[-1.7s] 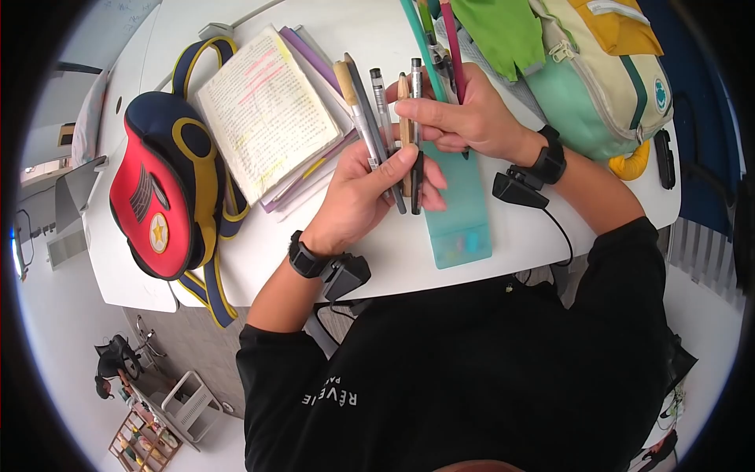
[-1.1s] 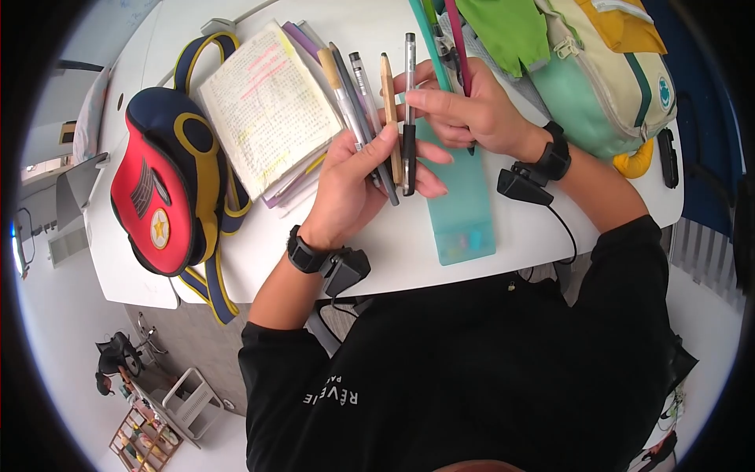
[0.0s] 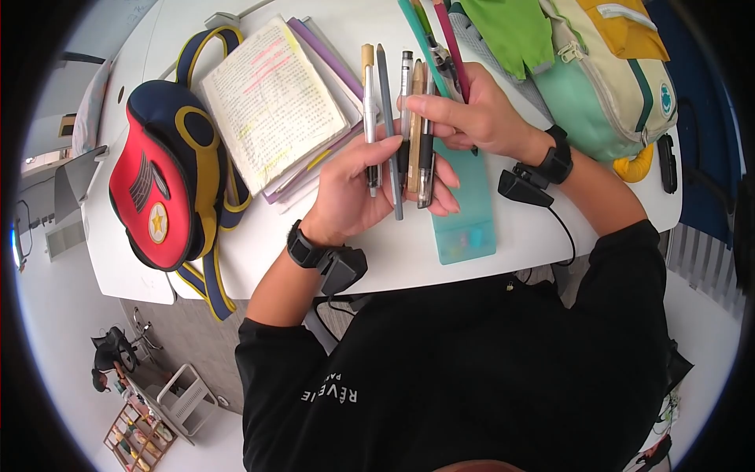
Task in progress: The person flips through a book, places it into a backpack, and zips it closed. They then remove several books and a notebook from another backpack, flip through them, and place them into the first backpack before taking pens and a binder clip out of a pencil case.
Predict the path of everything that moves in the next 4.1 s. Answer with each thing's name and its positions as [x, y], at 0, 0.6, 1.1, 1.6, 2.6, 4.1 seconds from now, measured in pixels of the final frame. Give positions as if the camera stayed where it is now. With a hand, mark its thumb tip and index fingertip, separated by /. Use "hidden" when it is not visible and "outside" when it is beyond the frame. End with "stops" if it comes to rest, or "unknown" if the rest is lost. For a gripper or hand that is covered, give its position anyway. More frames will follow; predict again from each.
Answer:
bunch of pens and colored pencils: [445, 68] [438, 74] [437, 77] [430, 86] [475, 58] [451, 53]
white pen with tan cap: [369, 116] [381, 114] [384, 113] [387, 113] [331, 103] [420, 149]
left hand: [385, 129]/[439, 141] [402, 137]/[435, 142] [400, 128]/[437, 146] [400, 132]/[434, 152] [360, 116]/[380, 126] [447, 167]/[447, 157]
right hand: [410, 105]/[411, 111] [406, 121]/[413, 120] [404, 126]/[402, 117] [399, 127]/[396, 120] [457, 28]/[432, 19] [425, 80]/[414, 78]

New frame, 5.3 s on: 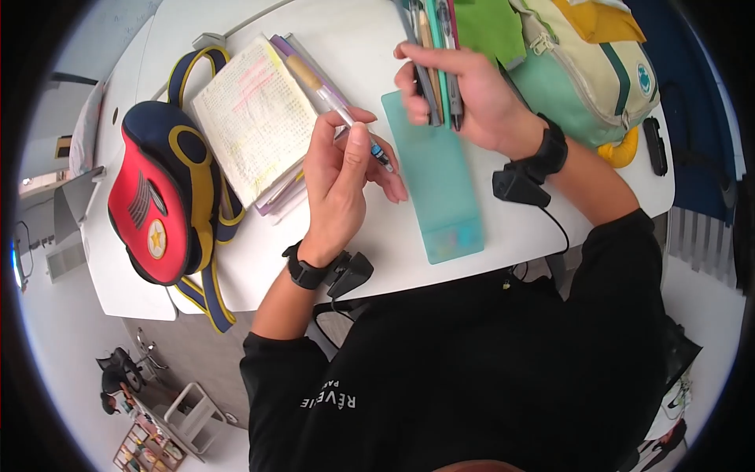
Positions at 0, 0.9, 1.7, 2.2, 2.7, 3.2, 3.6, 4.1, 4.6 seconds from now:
bunch of pens and colored pencils: [435, 57] [405, 89] [415, 89] [421, 89] [421, 87] [428, 72] [453, 54] [425, 77] [438, 51]
white pen with tan cap: [330, 101] [377, 96] [398, 99] [396, 96] [392, 103] [406, 66] [439, 38] [402, 90] [421, 64]
clear pen with black grip: hidden hidden [381, 111] [387, 99] [381, 101] [320, 73] [295, 121] [339, 118] [345, 136]
left hand: [353, 124]/[367, 116] [397, 138]/[399, 148] [397, 140]/[388, 143] [399, 138]/[384, 142] [391, 141]/[385, 138] [307, 128]/[298, 115] [268, 134]/[268, 121] [350, 130]/[334, 119] [325, 117]/[317, 106]
right hand: [413, 42]/[393, 54] [377, 108]/[358, 104] [385, 101]/[365, 77] [391, 100]/[364, 69] [393, 101]/[357, 73] [396, 58]/[378, 67] [414, 43]/[406, 50] [383, 125]/[390, 112] [399, 86]/[382, 75]

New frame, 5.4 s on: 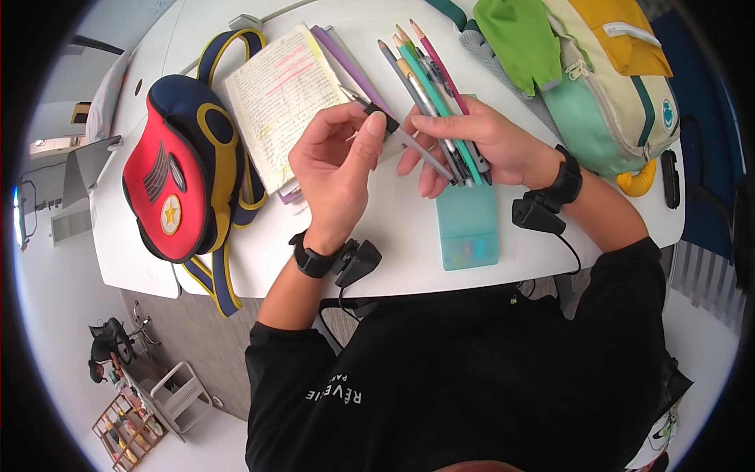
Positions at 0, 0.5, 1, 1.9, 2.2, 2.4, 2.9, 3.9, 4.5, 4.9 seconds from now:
bunch of pens and colored pencils: [439, 111] [431, 118] [428, 122] [419, 137] [418, 137] [417, 137] [416, 136] [412, 131] [414, 162] [528, 41]
white pen with tan cap: [431, 116] [420, 127] [419, 134] [401, 148] [399, 148] [399, 148] [400, 146] [419, 155] [420, 180] [528, 33]
clear pen with black grip: [401, 136] [408, 128] [404, 145] [394, 164] [393, 164] [392, 164] [394, 162] hidden hidden hidden
left hand: [371, 122]/[366, 106] [391, 124]/[388, 112] [385, 125]/[389, 112] [401, 133]/[399, 127] [398, 132]/[396, 134] [399, 133]/[395, 133] [399, 132]/[397, 128] [420, 148]/[419, 97] [432, 181]/[421, 143] [434, 180]/[419, 100]
right hand: [417, 117]/[404, 132] [419, 146]/[411, 166] [426, 140]/[405, 165] [412, 160]/[399, 168] [411, 155]/[395, 169] [410, 156]/[394, 169] [408, 159]/[397, 172] [415, 200]/[406, 181] [420, 220]/[433, 213] [479, 40]/[478, 53]

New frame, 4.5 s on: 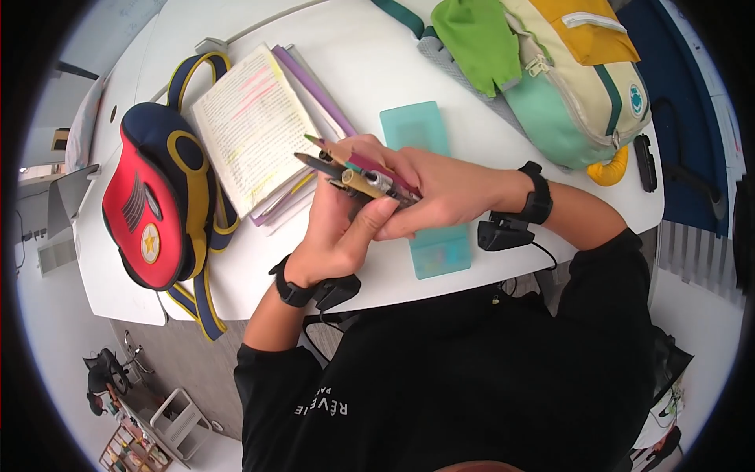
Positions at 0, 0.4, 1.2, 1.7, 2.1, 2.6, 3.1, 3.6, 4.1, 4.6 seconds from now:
bunch of pens and colored pencils: [372, 177] [478, 43] [444, 42] [429, 58] [401, 102] [417, 58] [472, 58] [475, 55] [499, 93] [495, 111]
white pen with tan cap: [380, 195] [478, 35] [440, 45] hidden hidden hidden hidden hidden hidden hidden
translucent teal pencil case: [428, 189] [428, 189] [428, 189] [428, 189] [418, 189] [415, 157] [361, 124] [363, 124] [413, 148] [424, 175]
blue binder clip: [452, 255] [452, 255] [452, 255] [452, 255] [425, 243] [415, 210] hidden hidden hidden [410, 247]
left hand: [389, 195]/[377, 158] [392, 193]/[372, 115] [414, 231]/[419, 211] [432, 293]/[447, 229] [397, 267]/[394, 226] [435, 236]/[370, 180] [356, 219]/[298, 158] [337, 204]/[294, 165] [375, 229]/[374, 204] [353, 225]/[362, 199]
right hand: [383, 234]/[397, 225] [428, 49]/[428, 61] [410, 57]/[409, 61] [422, 75]/[420, 70] [430, 119]/[421, 109] [418, 85]/[423, 65] [437, 49]/[415, 45] [435, 57]/[430, 59] [469, 107]/[459, 90] [473, 121]/[456, 94]

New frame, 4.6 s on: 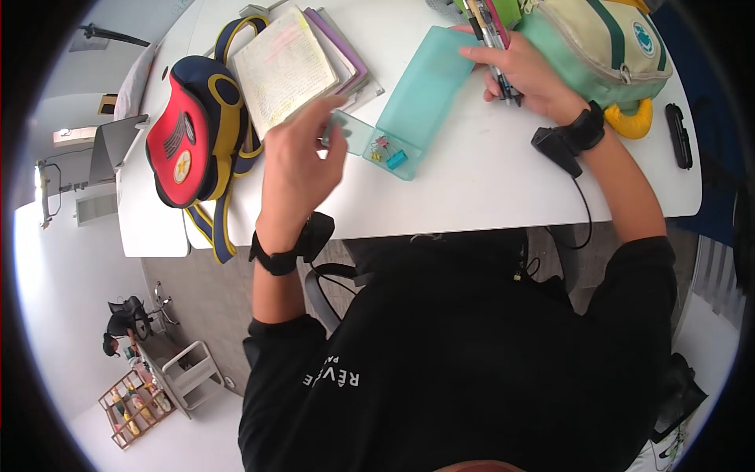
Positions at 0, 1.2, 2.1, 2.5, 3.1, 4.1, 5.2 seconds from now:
bunch of pens and colored pencils: [493, 45] [495, 49] [496, 52] [492, 50] [457, 73] hidden [458, 66]
blue binder clip: [396, 158] hidden [391, 150] [391, 117] [424, 102] [427, 85] [426, 99]
left hand: [342, 130]/[350, 106] [380, 159]/[401, 149] [372, 162]/[387, 145] [381, 133]/[388, 118] [411, 121]/[411, 106] [404, 125]/[416, 109] [404, 121]/[414, 111]
right hand: [467, 50]/[457, 34] [468, 54]/[462, 37] [463, 52]/[460, 38] [464, 49]/[457, 35] [435, 113]/[441, 113] unknown

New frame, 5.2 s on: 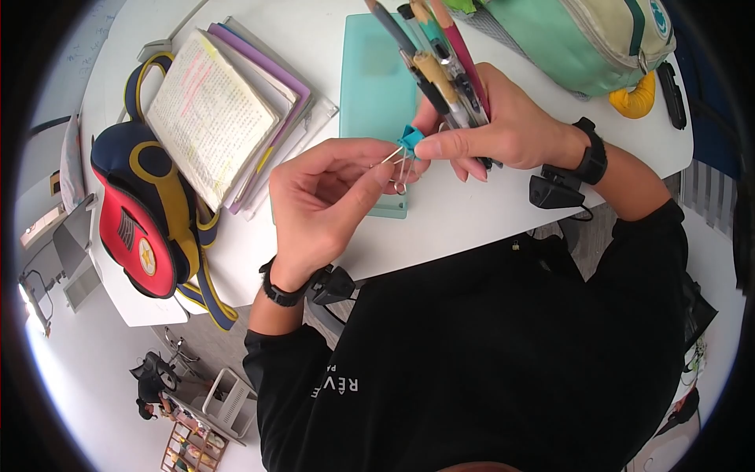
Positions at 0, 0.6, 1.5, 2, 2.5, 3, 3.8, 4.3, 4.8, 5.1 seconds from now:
bunch of pens and colored pencils: [444, 77] [446, 77] [459, 75] [442, 103] [436, 90] [453, 82] [447, 82] [438, 87] [441, 93] [450, 85]
white pen with tan cap: [452, 101] [453, 101] [460, 87] [447, 115] [445, 115] [459, 104] [455, 102] [446, 106] [447, 115] [454, 111]
clear pen with black grip: [433, 98] [434, 95] [444, 85] [430, 119] [429, 111] [443, 103] [438, 101] [430, 105] [431, 115] [437, 110]
blue binder clip: [410, 139] [379, 160] [408, 144] [417, 181] [403, 150] [408, 153] [399, 166] [384, 152] [400, 164] [402, 158]
left hand: [385, 170]/[393, 151] [377, 184]/[371, 207] [402, 180]/[397, 181] [409, 193]/[403, 150] [397, 174]/[387, 159] [417, 189]/[393, 161] [387, 181]/[382, 157] [383, 174]/[379, 174] [413, 195]/[395, 192] [414, 196]/[386, 174]
right hand: [423, 152]/[425, 139] [424, 164]/[403, 134] [430, 127]/[418, 141] [433, 162]/[424, 173] [424, 163]/[402, 138] [430, 155]/[415, 146] [430, 148]/[407, 145] [426, 158]/[408, 146] [424, 164]/[418, 153] [425, 158]/[421, 149]

